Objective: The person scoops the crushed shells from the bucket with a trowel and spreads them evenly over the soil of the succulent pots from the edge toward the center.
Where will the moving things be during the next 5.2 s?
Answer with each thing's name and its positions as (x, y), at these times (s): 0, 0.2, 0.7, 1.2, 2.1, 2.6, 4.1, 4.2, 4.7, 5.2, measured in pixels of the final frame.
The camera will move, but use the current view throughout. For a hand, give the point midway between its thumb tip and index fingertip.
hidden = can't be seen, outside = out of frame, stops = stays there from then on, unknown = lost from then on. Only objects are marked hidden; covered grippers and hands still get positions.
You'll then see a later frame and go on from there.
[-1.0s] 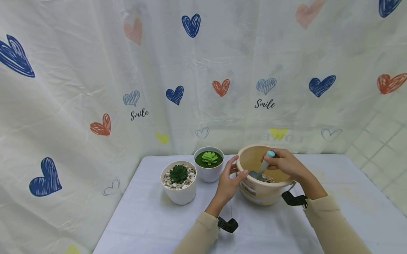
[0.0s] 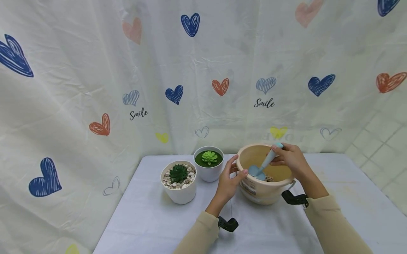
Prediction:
light blue trowel: (265, 164) (265, 163) (269, 161) (273, 159) (274, 157) (268, 152) (251, 146) (250, 147) (239, 150) (228, 154)
white pot with light green succulent: (209, 164) (209, 164) (209, 164) (209, 164) (209, 164) (209, 164) (209, 164) (210, 165) (211, 173) (211, 174)
left hand: (248, 163) (247, 163) (247, 163) (247, 163) (243, 170) (225, 182) (212, 161) (213, 162) (214, 169) (213, 172)
right hand: (277, 147) (280, 146) (291, 146) (300, 145) (303, 145) (297, 141) (275, 136) (274, 136) (261, 137) (247, 141)

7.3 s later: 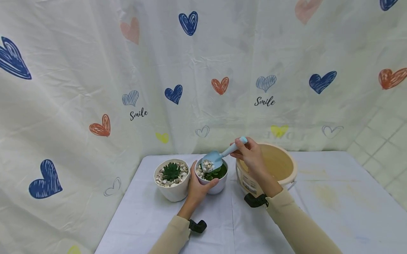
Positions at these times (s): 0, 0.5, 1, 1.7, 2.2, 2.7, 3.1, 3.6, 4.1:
light blue trowel: (223, 155) (222, 155) (222, 154) (220, 154) (219, 153) (218, 153) (217, 153) (220, 151) (229, 144)
right hand: (241, 142) (239, 142) (240, 141) (237, 142) (236, 142) (235, 143) (234, 144) (239, 141) (251, 136)

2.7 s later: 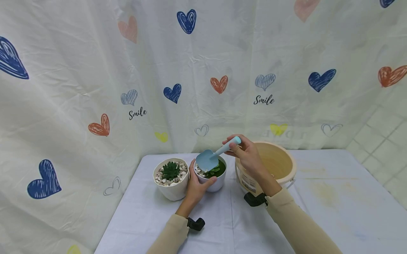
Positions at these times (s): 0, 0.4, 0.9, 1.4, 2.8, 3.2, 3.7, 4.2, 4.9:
light blue trowel: (217, 152) (216, 152) (219, 150) (228, 143) (270, 161) (267, 161) (272, 165) (272, 166) (268, 168)
left hand: (209, 168) (208, 168) (207, 168) (212, 166) (247, 161) stops
right hand: (234, 142) (233, 142) (238, 139) (250, 134) (273, 151) (271, 154) (274, 155) (275, 155) (270, 155)

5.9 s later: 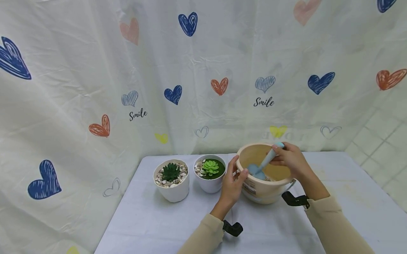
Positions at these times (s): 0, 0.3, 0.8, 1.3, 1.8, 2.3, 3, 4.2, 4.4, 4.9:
light blue trowel: (265, 163) (264, 162) (267, 160) (272, 158) (274, 156) (274, 156) (274, 155) (262, 148) (256, 149) (245, 152)
left hand: (248, 163) (248, 163) (248, 163) (248, 163) (247, 163) (248, 163) (247, 163) (218, 164) (218, 166) (214, 168)
right hand: (278, 147) (280, 145) (287, 145) (298, 144) (301, 144) (302, 145) (303, 145) (288, 138) (282, 139) (270, 140)

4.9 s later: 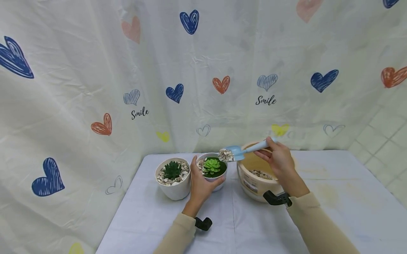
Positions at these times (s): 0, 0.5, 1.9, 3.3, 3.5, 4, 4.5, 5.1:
light blue trowel: (247, 150) (239, 152) (229, 156) stops
right hand: (272, 139) (262, 139) (250, 144) stops

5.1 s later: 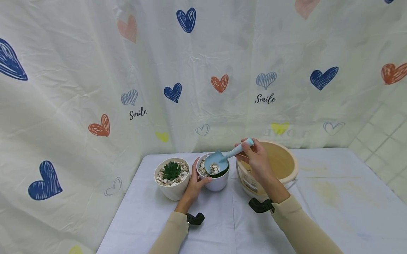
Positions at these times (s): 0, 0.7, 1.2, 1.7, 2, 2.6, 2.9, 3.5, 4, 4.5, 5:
light blue trowel: (228, 155) (228, 155) (228, 154) (226, 156) (225, 156) (225, 155) (225, 155) (231, 149) (249, 143) (275, 155) (271, 158)
left hand: (210, 168) (211, 167) (209, 167) (210, 168) (210, 168) (209, 167) (207, 167) (205, 166) (224, 167) (247, 172) (249, 162)
right hand: (247, 143) (248, 142) (248, 141) (244, 143) (244, 142) (245, 143) (245, 142) (255, 138) (279, 136) (291, 143) (274, 149)

